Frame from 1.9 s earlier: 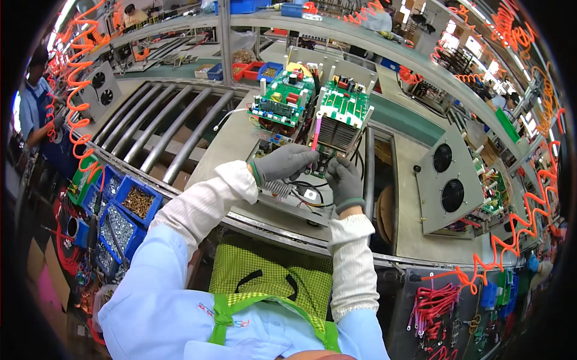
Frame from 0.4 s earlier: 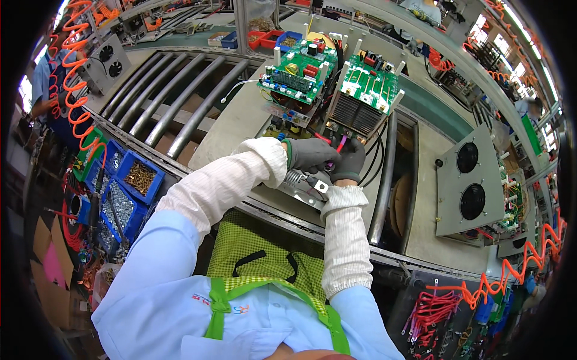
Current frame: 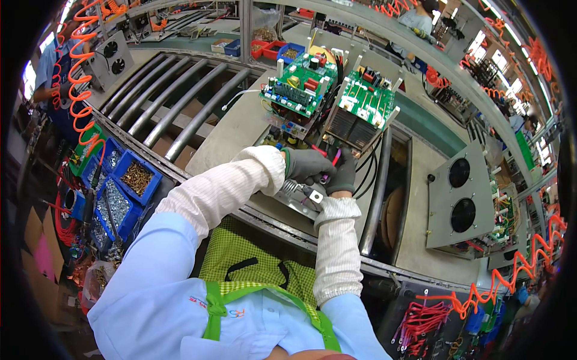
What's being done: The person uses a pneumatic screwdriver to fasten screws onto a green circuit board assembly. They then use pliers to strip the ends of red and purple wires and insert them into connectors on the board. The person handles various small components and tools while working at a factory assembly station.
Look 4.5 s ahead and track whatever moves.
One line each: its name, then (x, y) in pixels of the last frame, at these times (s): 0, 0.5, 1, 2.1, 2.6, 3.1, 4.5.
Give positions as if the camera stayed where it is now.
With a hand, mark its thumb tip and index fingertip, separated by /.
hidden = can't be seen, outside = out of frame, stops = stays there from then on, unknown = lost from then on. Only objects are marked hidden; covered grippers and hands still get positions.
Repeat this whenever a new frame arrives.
short pink-sleeved lead: (337, 157) (330, 171) (330, 168) (326, 171) (325, 175) (328, 172) (327, 170)
left hand: (333, 176)/(325, 182) (334, 151)/(332, 152) (324, 151)/(332, 144) (337, 148)/(333, 145) (337, 155)/(332, 150) (340, 142)/(337, 140) (337, 146)/(335, 141)

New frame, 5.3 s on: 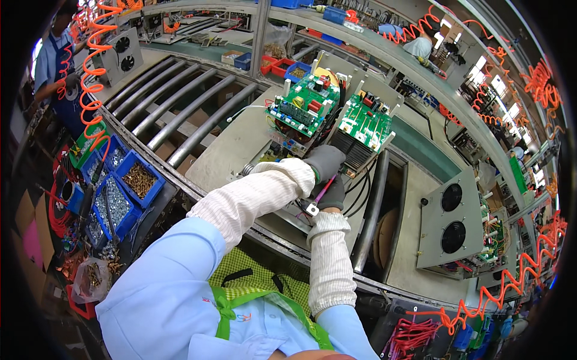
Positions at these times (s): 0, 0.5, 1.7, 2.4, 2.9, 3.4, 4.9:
right hand: (331, 171)/(327, 164) (318, 176)/(328, 170) (317, 176)/(325, 167) (317, 172)/(321, 166) (314, 173)/(319, 165) (325, 169)/(320, 162) (337, 167)/(328, 158)

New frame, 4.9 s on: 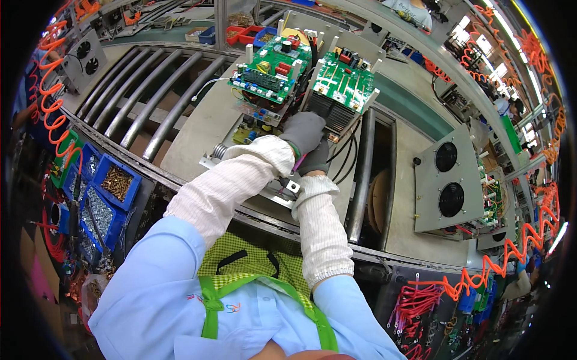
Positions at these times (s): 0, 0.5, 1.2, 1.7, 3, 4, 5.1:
short pink-sleeved lead: (298, 163) (301, 159) (312, 153) (321, 149) stops
left hand: (319, 134)/(316, 129) (317, 132)/(317, 129) (290, 181)/(290, 165) (89, 240)/(87, 236) (69, 241)/(69, 236) (98, 235)/(101, 227) (102, 286)/(96, 277)
right hand: (320, 132)/(309, 123) (319, 132)/(309, 124) (324, 134)/(321, 130) (360, 147)/(352, 141) (110, 209)/(103, 202) (96, 210)/(95, 208) (128, 246)/(123, 240)

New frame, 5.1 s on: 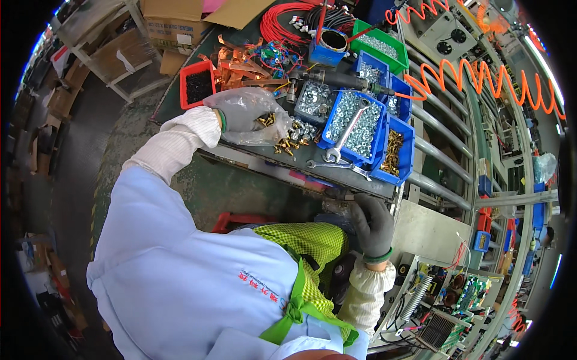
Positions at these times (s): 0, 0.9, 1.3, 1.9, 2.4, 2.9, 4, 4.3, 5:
red cable with purple ends and ring terminals: hidden hidden hidden hidden hidden outside (419, 321) (411, 316) (406, 314)
left hand: (265, 121)/(275, 111) (259, 108)/(261, 107) (333, 236)/(336, 228) (340, 322)/(338, 320) (325, 327)/(322, 323) (320, 332)/(318, 326) (448, 295)/(436, 291) (437, 292)/(426, 292) (426, 304)/(417, 303)
right hand: (356, 206)/(360, 197) (340, 223)/(345, 214) (348, 220)/(325, 206) outside outside outside (415, 355)/(417, 348) (426, 336)/(428, 326) (437, 303)/(440, 301)

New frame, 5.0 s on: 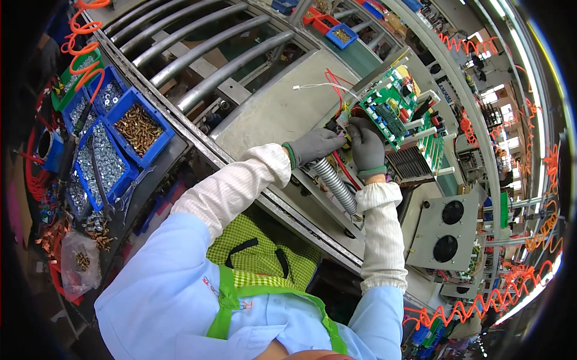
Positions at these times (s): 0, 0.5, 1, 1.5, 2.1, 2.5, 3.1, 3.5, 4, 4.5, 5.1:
red cable with purple ends and ring terminals: (343, 169) (351, 178) (354, 178) (352, 172) (348, 168) stops
left hand: (344, 142)/(340, 149) (351, 150)/(344, 156) (354, 150)/(349, 154) (355, 144)/(348, 152) (339, 141)/(338, 133) (339, 136)/(341, 135) (330, 160)/(343, 149) (347, 134)/(348, 140) (338, 151)/(339, 137) (344, 141)/(349, 141) (345, 137)/(347, 140)
right hand: (352, 127)/(352, 121) (360, 147)/(358, 136) (360, 151)/(359, 137) (351, 145)/(353, 138) (352, 141)/(353, 136) (352, 141)/(353, 135) stops

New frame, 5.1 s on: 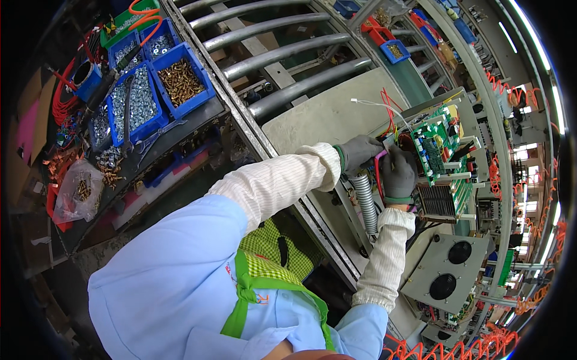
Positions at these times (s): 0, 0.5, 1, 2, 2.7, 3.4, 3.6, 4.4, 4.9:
red cable with purple ends and ring terminals: (379, 181) (379, 180) (372, 175) (368, 169) (369, 172) (369, 170) (372, 173) (368, 170) (364, 165)
left hand: (383, 151)/(384, 155) (378, 158)/(379, 163) (375, 142)/(378, 147) (373, 146)/(374, 150) (372, 141)/(377, 145) (374, 146)/(381, 147) (378, 143)/(384, 145) (372, 141)/(380, 143) (366, 132)/(366, 137)
right hand: (390, 155)/(393, 148) (391, 151)/(393, 147) (387, 148)/(389, 147) (382, 143)/(388, 143) (388, 147)/(389, 143) (381, 142)/(387, 142) (386, 146)/(391, 143) (382, 141)/(387, 142) (378, 137)/(385, 138)

